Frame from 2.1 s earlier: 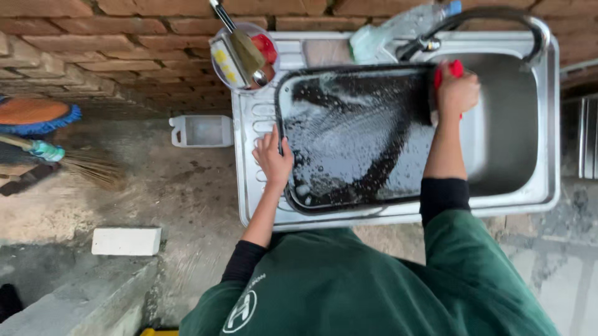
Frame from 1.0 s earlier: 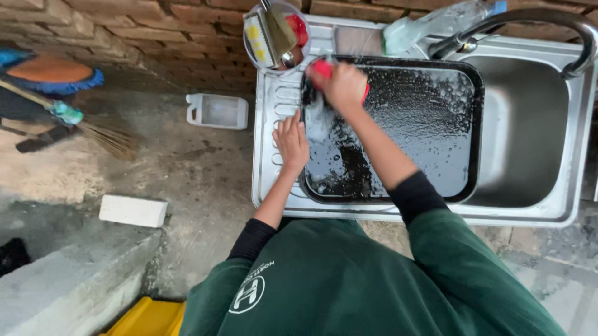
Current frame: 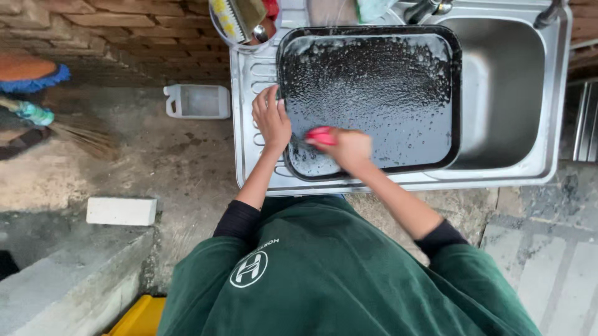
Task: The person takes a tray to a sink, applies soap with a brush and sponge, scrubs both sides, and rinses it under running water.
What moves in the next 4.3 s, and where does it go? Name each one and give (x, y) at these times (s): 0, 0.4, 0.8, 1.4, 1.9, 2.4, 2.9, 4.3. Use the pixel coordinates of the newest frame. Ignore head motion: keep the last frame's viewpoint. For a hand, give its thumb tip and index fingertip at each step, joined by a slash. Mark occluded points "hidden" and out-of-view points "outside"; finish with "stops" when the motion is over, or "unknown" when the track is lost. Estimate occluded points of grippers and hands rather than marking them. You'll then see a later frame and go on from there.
red scrub brush: (331, 139) (322, 150) (350, 158) (341, 154) (365, 137) (395, 116) (367, 75) (311, 96)
left hand: (280, 100)/(272, 84) (283, 101)/(278, 87) (286, 100)/(286, 94) (286, 104)/(276, 89) (285, 102)/(276, 86) (283, 98)/(275, 80) stops
right hand: (313, 146)/(332, 138) (301, 159)/(326, 153) (325, 171)/(346, 163) (329, 156)/(351, 155) (358, 128)/(379, 136) (382, 111)/(399, 109) (366, 70)/(381, 76) (290, 101)/(305, 90)

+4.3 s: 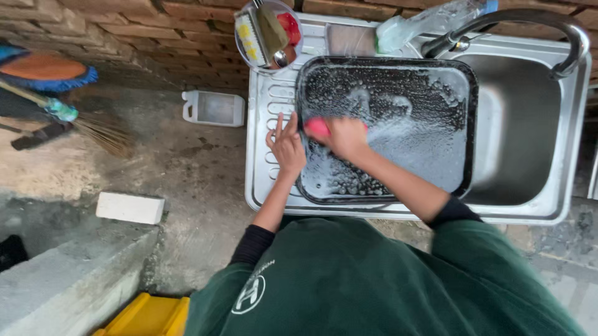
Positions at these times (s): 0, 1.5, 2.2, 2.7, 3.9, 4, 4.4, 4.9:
red scrub brush: (330, 130) (443, 77) (390, 114) (430, 123) (324, 95) (328, 146) (431, 163) (461, 172)
left hand: (296, 129)/(295, 111) (305, 133)/(296, 114) (298, 133)/(293, 115) (294, 130)/(291, 115) (287, 144)/(291, 121) (288, 141)/(295, 120) (308, 138)/(308, 124) (312, 139)/(312, 123)
right hand: (309, 134)/(324, 123) (420, 65)/(451, 76) (389, 108)/(402, 114) (418, 104)/(432, 124) (299, 86)/(324, 92) (305, 148)/(327, 150) (405, 164)/(429, 172) (437, 161)/(462, 168)

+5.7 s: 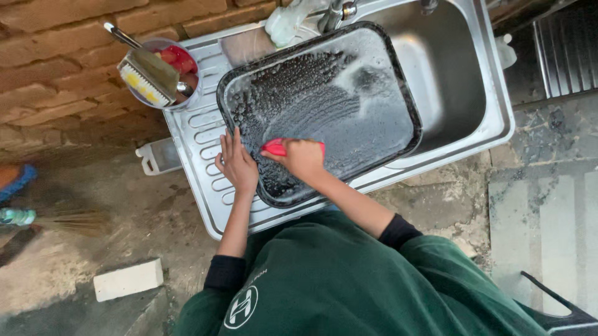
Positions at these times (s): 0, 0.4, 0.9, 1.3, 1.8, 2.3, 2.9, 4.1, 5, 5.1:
red scrub brush: (288, 149) (327, 85) (315, 65) (337, 45) (346, 49) (338, 107) (250, 79) (382, 48) (297, 177) (336, 167)
right hand: (266, 154)/(292, 148) (306, 78)/(331, 87) (297, 59)/(321, 58) (314, 32)/(344, 44) (323, 33)/(351, 47) (316, 114)/(345, 110) (220, 86)/(251, 79) (356, 22)/(382, 34) (276, 191)/(296, 175) (320, 184)/(341, 171)

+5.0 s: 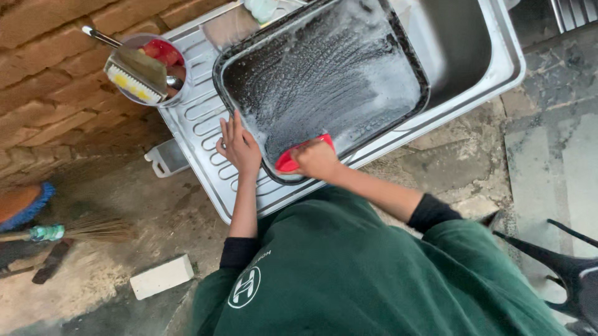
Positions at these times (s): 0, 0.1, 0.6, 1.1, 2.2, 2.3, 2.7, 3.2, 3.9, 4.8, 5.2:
black and grey baking tray: (320, 84) (322, 85) (322, 81) (322, 78) (319, 75) (317, 75) (312, 75) (313, 70) (320, 71) (325, 70) (324, 65)
red scrub brush: (301, 157) (339, 141) (337, 138) (337, 43) (292, 30) (266, 76) (235, 57) (236, 59) (293, 139) (367, 18) (318, 10)
left hand: (244, 131)/(237, 111) (244, 131)/(236, 110) (245, 127)/(237, 106) (249, 121)/(234, 103) (243, 122)/(228, 109) (241, 123)/(226, 108) (239, 126)/(227, 110) (241, 129)/(226, 108) (240, 120)/(222, 104) (249, 115)/(247, 109) (251, 115)/(241, 104)
right hand: (282, 173)/(300, 155) (325, 161)/(345, 145) (320, 158)/(339, 139) (310, 35)/(340, 44) (266, 35)/(299, 32) (244, 90)/(272, 79) (206, 68)/(233, 60) (207, 66)/(237, 61) (273, 154)/(292, 138) (344, 9)/(367, 22) (295, 5)/(322, 13)

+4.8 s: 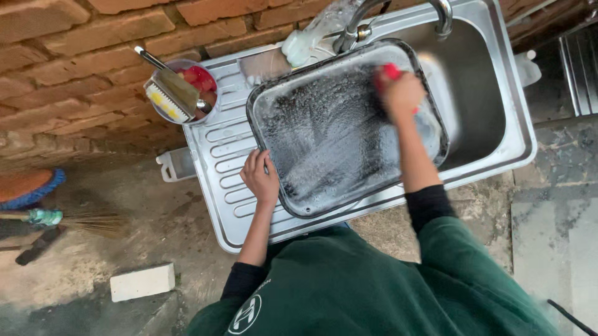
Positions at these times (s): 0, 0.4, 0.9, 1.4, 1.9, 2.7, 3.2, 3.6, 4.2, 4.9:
black and grey baking tray: (347, 128) (346, 122) (352, 124) (345, 126) (390, 115) (330, 129) (310, 136) (294, 137) (336, 179) (341, 163)
red scrub brush: (394, 86) (349, 70) (320, 82) (437, 82) (465, 114) (435, 114) (415, 107) (403, 103) (419, 149) (436, 202)
left hand: (268, 158)/(267, 152) (270, 157)/(262, 147) (274, 156)/(260, 146) (271, 144)/(263, 144) (359, 117)/(340, 103) (263, 147)/(257, 119) (269, 189)/(256, 162) (243, 239)/(232, 219) (229, 251)/(222, 244) (268, 202)/(267, 204)
right hand: (374, 75)/(394, 88) (328, 64)/(352, 73) (295, 78)/(319, 79) (431, 60)/(439, 79) (471, 86)/(463, 105) (425, 108)/(426, 113) (405, 106)/(409, 102) (396, 106)/(401, 94) (397, 115)/(398, 109) (471, 171)/(450, 168)

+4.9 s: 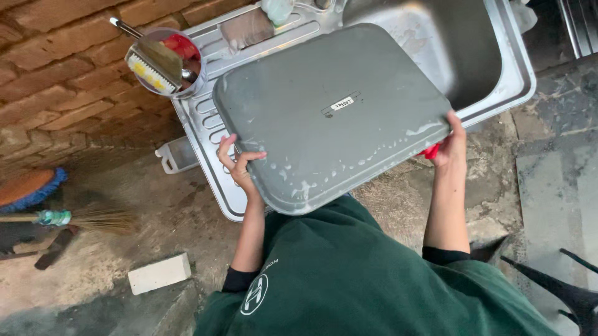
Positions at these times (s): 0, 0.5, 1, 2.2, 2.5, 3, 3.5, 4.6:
black and grey baking tray: (332, 114) (321, 111) (317, 102) (312, 107) (318, 104) (319, 102) (320, 100) (325, 95)
red scrub brush: (431, 150) (440, 139) (311, 103) (344, 20) (289, 50) (235, 102) (237, 97) (282, 106)
left hand: (261, 153)/(261, 154) (240, 162)/(251, 156) (267, 161)/(262, 162) (264, 156)/(255, 158) (268, 157)/(260, 162) (272, 154)/(265, 160) (272, 150)/(263, 156) (260, 151)/(267, 165)
right hand: (462, 112)/(441, 114) (422, 123)/(451, 118) (303, 115)/(315, 88) (328, 21)/(345, 6) (277, 56)/(293, 30) (228, 113)/(226, 90) (229, 107)/(230, 84) (274, 113)/(275, 93)

